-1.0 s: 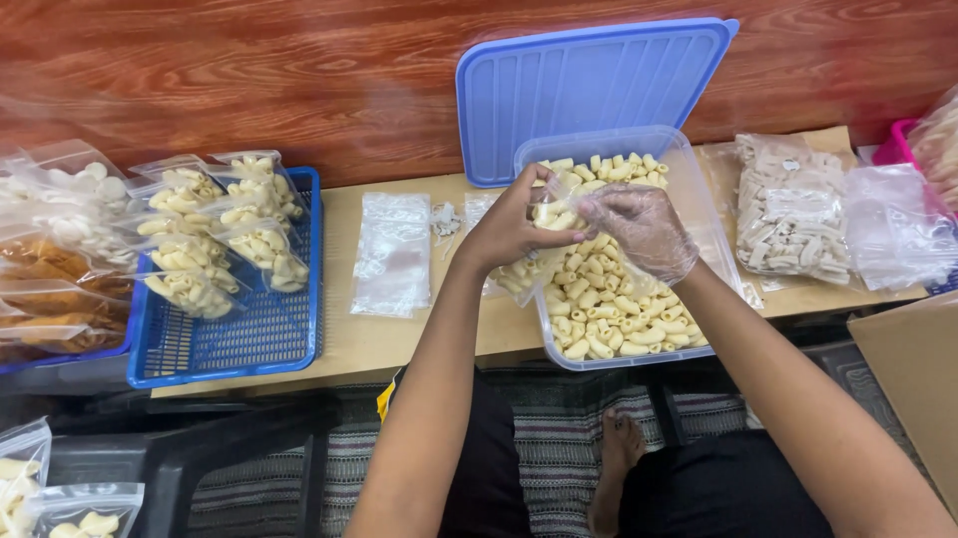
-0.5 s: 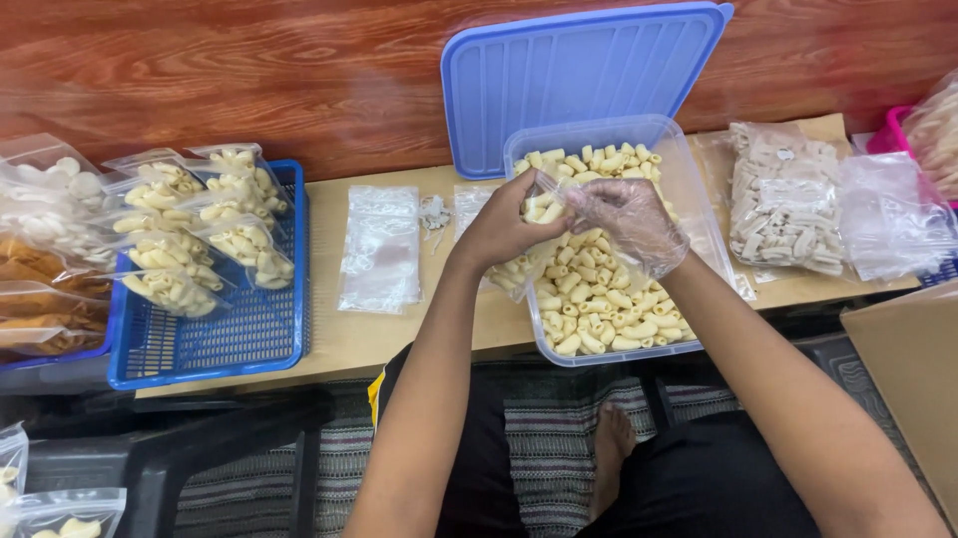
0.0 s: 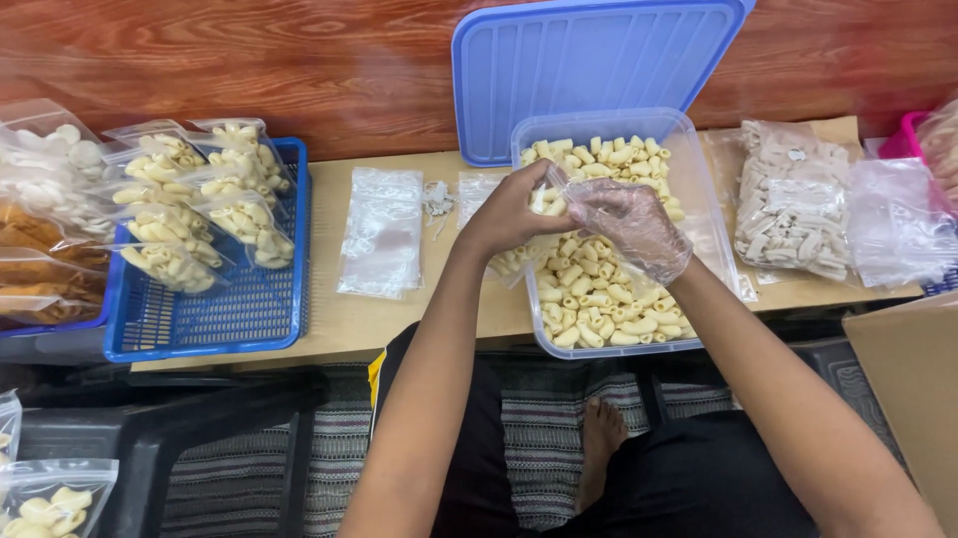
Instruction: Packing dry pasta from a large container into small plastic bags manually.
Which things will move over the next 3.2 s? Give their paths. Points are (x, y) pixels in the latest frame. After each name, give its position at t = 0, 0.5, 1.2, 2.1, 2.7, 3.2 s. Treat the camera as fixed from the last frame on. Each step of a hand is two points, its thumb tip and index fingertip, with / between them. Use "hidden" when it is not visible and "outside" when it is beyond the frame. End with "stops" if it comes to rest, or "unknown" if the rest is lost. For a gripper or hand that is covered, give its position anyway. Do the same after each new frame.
small clear plastic bag of pasta: (536, 217) (565, 189) (540, 195) (551, 207) (564, 216) (561, 216)
left hand: (590, 228)/(572, 186) (591, 226)/(564, 147) (553, 228)/(539, 172) (554, 237)/(560, 174) (568, 246)/(582, 188) (564, 253)/(579, 186)
right hand: (569, 213)/(569, 208) (578, 189)/(577, 183) (571, 250)/(569, 229) (581, 194)/(585, 177) (578, 208)/(582, 200) (577, 201)/(578, 192)

